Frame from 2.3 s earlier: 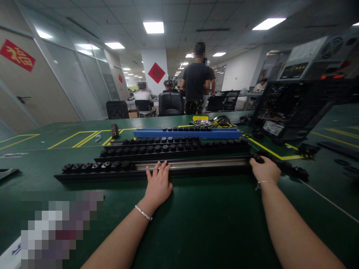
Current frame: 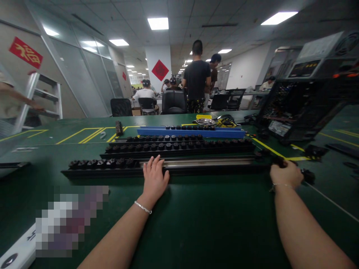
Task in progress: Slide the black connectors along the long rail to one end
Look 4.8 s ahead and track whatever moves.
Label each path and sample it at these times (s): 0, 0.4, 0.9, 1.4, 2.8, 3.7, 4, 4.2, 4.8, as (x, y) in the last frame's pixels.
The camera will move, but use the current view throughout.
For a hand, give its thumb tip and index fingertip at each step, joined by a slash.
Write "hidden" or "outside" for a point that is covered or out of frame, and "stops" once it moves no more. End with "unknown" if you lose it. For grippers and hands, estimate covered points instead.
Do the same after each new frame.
black connector: (131, 163) (136, 163) (133, 163) (132, 163) (137, 163) (141, 164) (142, 165) (143, 164) (146, 164)
left hand: (165, 171)/(164, 161) (140, 164)/(131, 158) (138, 165)/(127, 159) (136, 164)/(130, 160) (140, 162)/(134, 159) (145, 163)/(141, 160) (145, 163)/(142, 160) stops
right hand: (274, 164)/(282, 160) (236, 160)/(233, 155) (240, 163)/(235, 158) (241, 162)/(235, 157) (242, 161)/(237, 157) (240, 158)/(235, 155) (240, 159)/(235, 155) (239, 159)/(235, 155) (237, 159)/(234, 155)

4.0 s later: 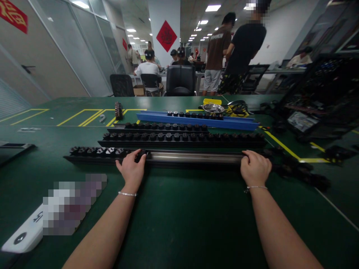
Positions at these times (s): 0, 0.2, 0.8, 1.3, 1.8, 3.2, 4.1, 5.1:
black connector: (140, 156) (140, 156) (143, 156) (146, 155) (149, 156) (163, 155) (169, 155) (174, 155)
left hand: (142, 155)/(140, 151) (143, 155)/(141, 151) (145, 155)/(142, 151) (149, 156)/(145, 151) (151, 157)/(148, 154) (160, 161)/(159, 155) (166, 165)/(165, 156) (166, 167)/(167, 159)
right hand: (247, 158)/(241, 152) (246, 158)/(241, 153) (243, 158)/(240, 153) (241, 160)/(240, 153) (242, 160)/(240, 154) (219, 159)/(218, 152) (174, 158)/(176, 151) (173, 156)/(175, 152)

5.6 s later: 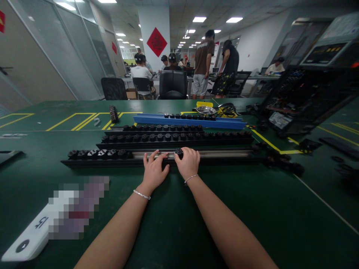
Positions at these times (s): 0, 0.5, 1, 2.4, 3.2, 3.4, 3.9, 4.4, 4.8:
black connector: (179, 153) (184, 153) (187, 154) (200, 153) (204, 153) (205, 153) (209, 153) (212, 152) (214, 153)
right hand: (177, 154)/(179, 150) (182, 153)/(184, 150) (184, 153)/(187, 149) (198, 153)/(199, 149) (202, 153)/(203, 150) (204, 153)/(205, 149) (207, 153)/(208, 150) (210, 153)/(211, 150) (212, 153)/(213, 150)

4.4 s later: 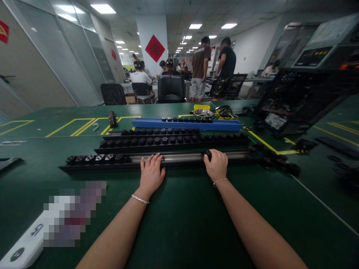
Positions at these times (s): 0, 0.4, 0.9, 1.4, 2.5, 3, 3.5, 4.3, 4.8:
black connector: (209, 155) (210, 155) (214, 155) (218, 155) (224, 154) (227, 154) (231, 154) (238, 154) (241, 154)
right hand: (207, 155)/(208, 152) (208, 155)/(210, 152) (212, 155)/(213, 152) (215, 155)/(216, 151) (222, 155)/(223, 151) (224, 155)/(226, 151) (229, 154)/(231, 151) (235, 155)/(237, 151) (238, 155)/(240, 151)

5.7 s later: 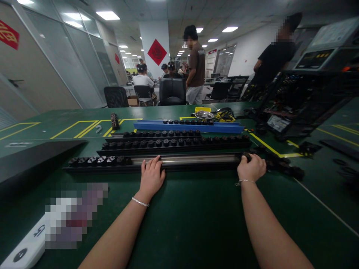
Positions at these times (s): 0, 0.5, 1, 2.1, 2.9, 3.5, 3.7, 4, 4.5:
black connector: (247, 157) (251, 157) (256, 157) (265, 158) (271, 157) (271, 160) (272, 159) hidden hidden
left hand: (163, 170)/(164, 164) (163, 170)/(164, 164) (163, 170)/(164, 164) (163, 170)/(163, 164) (163, 170)/(163, 164) (140, 162)/(135, 156) (128, 162)/(120, 156) (125, 162)/(121, 157) (127, 161)/(123, 157)
right hand: (244, 157)/(246, 154) (248, 158)/(250, 154) (252, 157)/(255, 154) (260, 157)/(265, 155) (266, 158)/(271, 156) (265, 163)/(271, 158) (267, 161)/(270, 155) (241, 157)/(239, 152) (239, 158)/(236, 152)

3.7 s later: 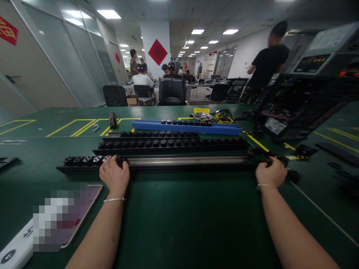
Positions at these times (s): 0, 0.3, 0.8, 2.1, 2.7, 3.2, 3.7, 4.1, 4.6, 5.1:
black connector: (121, 161) (120, 161) (121, 161) (127, 161) (129, 161) (133, 161) (138, 160) (141, 160) (143, 161) (147, 159)
left hand: (124, 161)/(116, 156) (121, 162)/(117, 157) (123, 161)/(119, 157) (129, 161)/(123, 157) (133, 161)/(127, 157) (136, 160)/(131, 158) (141, 161)/(136, 158) (143, 161)/(139, 158) (145, 161)/(142, 157) (147, 162)/(145, 157)
right hand: (263, 163)/(266, 157) (237, 158)/(236, 153) (236, 159)/(233, 154) (237, 159)/(234, 153) (236, 159)/(234, 153) (237, 160)/(234, 153) (236, 160)/(234, 153) (236, 160)/(233, 153) (236, 159)/(234, 153) (223, 157)/(221, 151)

